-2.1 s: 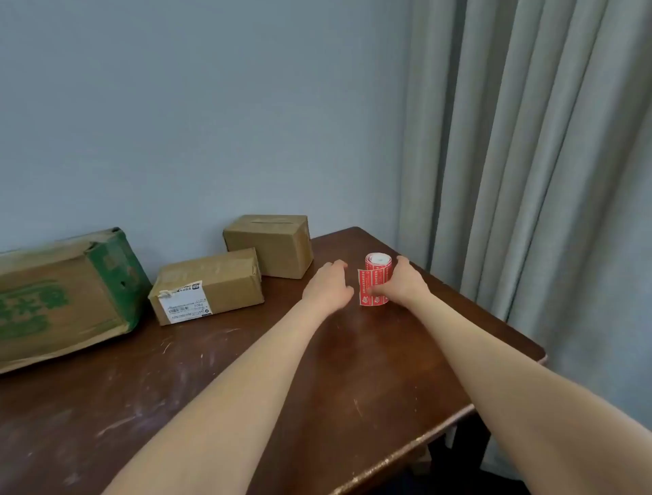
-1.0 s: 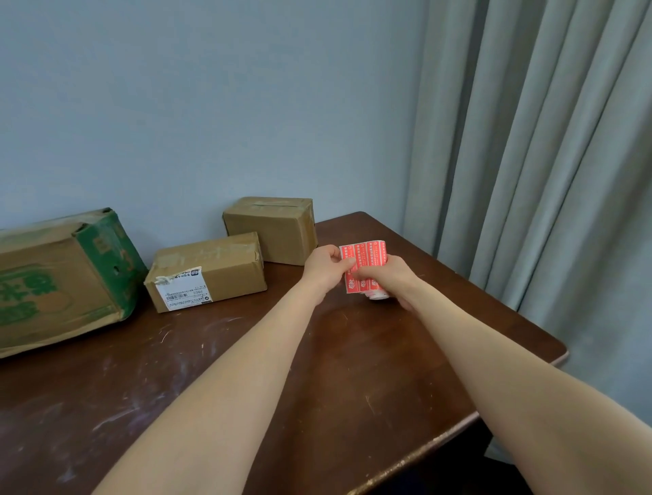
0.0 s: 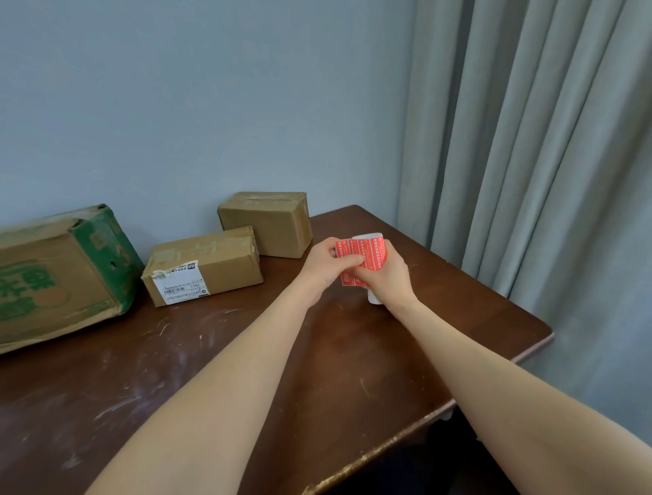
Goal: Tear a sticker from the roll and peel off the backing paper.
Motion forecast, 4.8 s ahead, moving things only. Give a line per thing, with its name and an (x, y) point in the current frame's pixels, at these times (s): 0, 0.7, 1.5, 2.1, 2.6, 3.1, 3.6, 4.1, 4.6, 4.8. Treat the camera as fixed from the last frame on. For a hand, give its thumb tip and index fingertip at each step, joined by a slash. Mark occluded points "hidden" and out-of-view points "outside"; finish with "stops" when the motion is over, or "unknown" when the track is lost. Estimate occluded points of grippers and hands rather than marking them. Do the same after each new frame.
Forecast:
roll of red stickers: (365, 260) (372, 277) stops
left hand: (363, 256)/(354, 248) (380, 272)/(385, 249) (357, 264)/(349, 265) (359, 267)/(353, 268) (358, 258)/(352, 252) (359, 257)/(356, 254) (362, 255)/(359, 254) stops
right hand: (344, 260)/(362, 244) (356, 289)/(368, 261) (357, 283)/(372, 259) (363, 275)/(371, 257) (364, 271)/(372, 255) (363, 257)/(372, 249) stops

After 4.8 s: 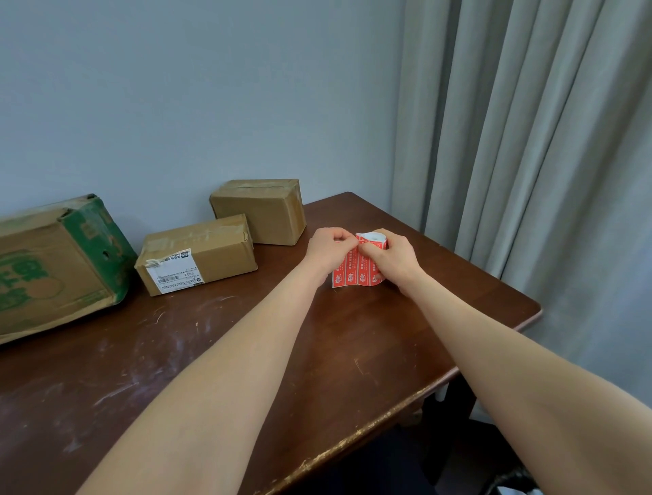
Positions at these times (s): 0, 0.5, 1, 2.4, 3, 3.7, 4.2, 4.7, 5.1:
roll of red stickers: (363, 261) (363, 261) (364, 262) (365, 261) (366, 261) (355, 269) stops
left hand: (356, 235)/(355, 239) (356, 235)/(354, 238) (360, 239)/(355, 239) (352, 246)/(346, 241) (344, 249)/(338, 242) (334, 249)/(329, 246) (331, 244)/(330, 244) (332, 243)/(330, 245) (334, 237)/(333, 240)
right hand: (357, 240)/(363, 236) (357, 240)/(363, 236) (357, 239)/(365, 237) (356, 246)/(373, 225) (352, 254)/(378, 237) (338, 243)/(343, 240) (332, 239)/(334, 242) (337, 234)/(334, 243) (337, 232)/(335, 242)

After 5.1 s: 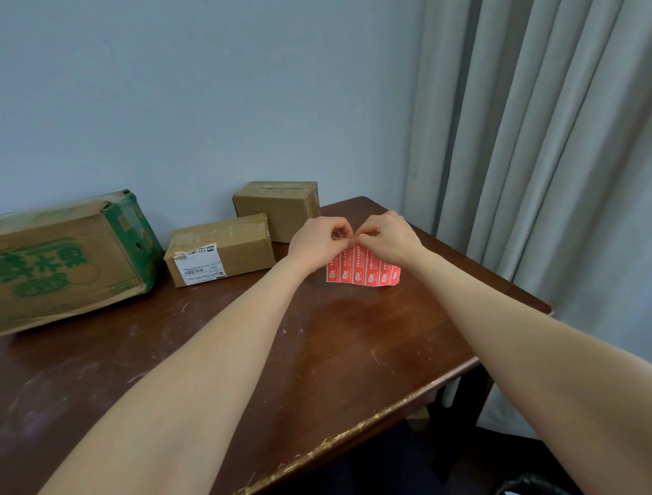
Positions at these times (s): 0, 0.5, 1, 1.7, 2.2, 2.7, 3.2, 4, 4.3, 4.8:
right hand: (356, 232)/(353, 241) (358, 229)/(353, 241) (354, 234)/(355, 242) (356, 237)/(356, 240) (352, 241)/(356, 241) (354, 240)/(359, 236) (355, 241)/(360, 239) (350, 250)/(360, 242) (347, 247)/(360, 245) (347, 242)/(357, 245)

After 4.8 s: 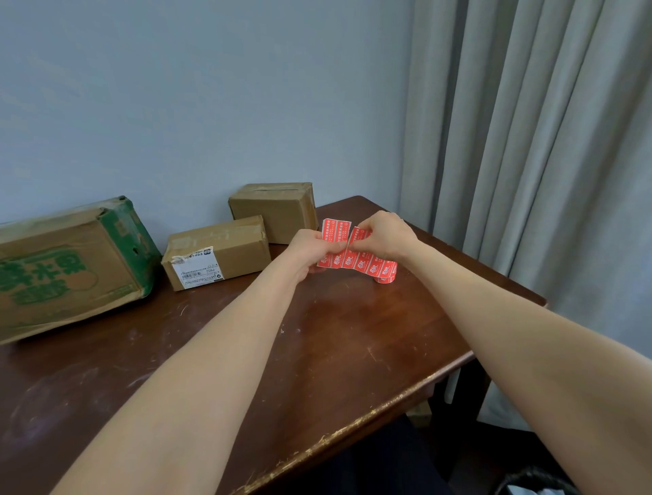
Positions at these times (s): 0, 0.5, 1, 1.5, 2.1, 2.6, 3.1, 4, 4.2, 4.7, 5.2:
roll of red stickers: (370, 263) (372, 263) (372, 264) (373, 263) (377, 267) (379, 255) (394, 236) stops
red sticker strip with backing paper: hidden hidden (334, 235) (325, 235) (321, 237) (335, 242) (350, 238) (348, 235) (340, 228) (286, 222) (265, 233)
small cardboard box with white label: (217, 253) (217, 253) (217, 253) (217, 253) (217, 253) (217, 253) (217, 253) (217, 253) (217, 253) (217, 253) (233, 256)
left hand: (347, 243)/(336, 241) (345, 247)/(339, 246) (342, 242)/(335, 244) (335, 247)/(326, 244) (330, 247)/(319, 243) (342, 250)/(333, 246) (356, 246)/(347, 243) (353, 244)/(344, 239) (343, 236)/(338, 235) (253, 217)/(250, 222) (195, 230)/(180, 243)
right hand: (342, 242)/(352, 244) (342, 246)/(355, 238) (344, 243)/(358, 244) (344, 242)/(356, 245) (350, 259)/(374, 205) (367, 260)/(383, 234) (383, 240)/(409, 213) (398, 205)/(431, 210) (365, 199)/(385, 198) (283, 216)/(283, 224) (263, 221)/(264, 232)

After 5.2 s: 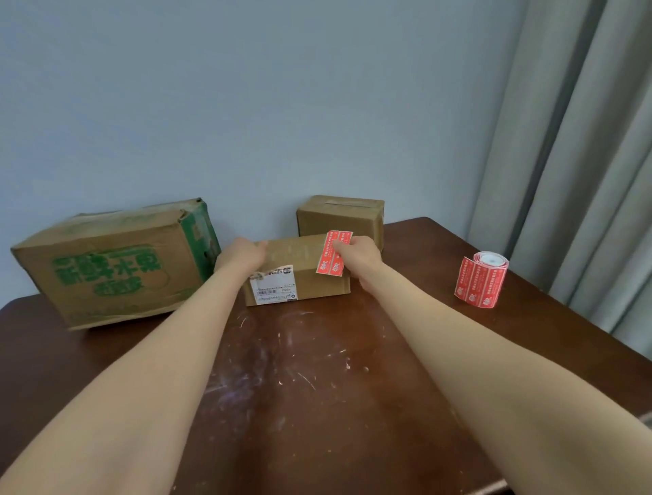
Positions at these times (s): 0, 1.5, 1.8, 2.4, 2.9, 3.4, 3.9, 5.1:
red sticker strip with backing paper: (334, 252) (400, 247) (398, 246) (407, 236) (398, 234) (399, 233) (394, 233) (383, 244)
small cardboard box with white label: (296, 270) (379, 300) stops
left hand: (263, 240)/(246, 250) (363, 271)/(361, 256) (357, 270)/(361, 258) (355, 239)/(354, 226) (380, 227)/(375, 227) (382, 237)/(379, 234) (378, 238)/(376, 236) (381, 243)/(383, 238)
right hand: (334, 240)/(332, 250) (403, 244)/(401, 250) (404, 250)/(399, 250) (409, 239)/(410, 234) (396, 239)/(398, 232) (398, 239)/(401, 234) (406, 224)/(421, 218) (384, 229)/(381, 229)

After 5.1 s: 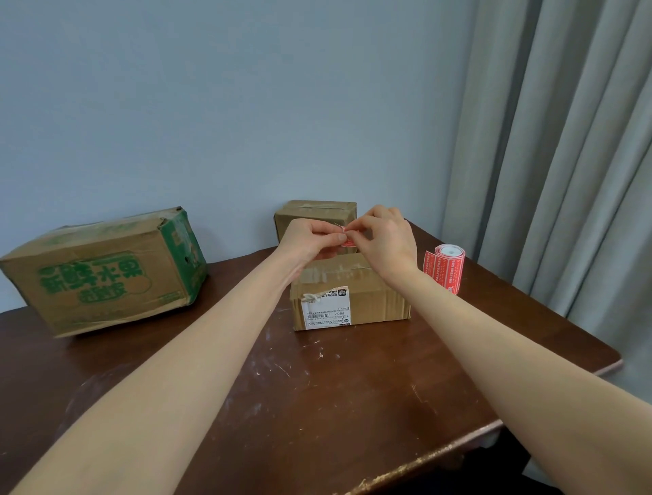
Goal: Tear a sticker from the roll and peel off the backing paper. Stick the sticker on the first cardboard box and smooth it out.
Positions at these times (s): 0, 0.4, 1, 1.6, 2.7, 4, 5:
red sticker strip with backing paper: (348, 240) (349, 239) (352, 235) (330, 236) (265, 295) hidden (280, 294)
single red sticker: hidden hidden (356, 220) (362, 220) (336, 230) (359, 214) (344, 227)
left hand: (346, 239)/(347, 235) (348, 239)/(348, 232) (341, 234)/(341, 234) (310, 239)/(308, 238) (251, 292)/(245, 293) (352, 211)/(349, 216) (324, 229)/(324, 234)
right hand: (348, 226)/(346, 227) (348, 224)/(347, 228) (363, 220)/(359, 228) (384, 220)/(382, 222) (347, 230)/(347, 233) (363, 217)/(356, 208) (368, 221)/(367, 234)

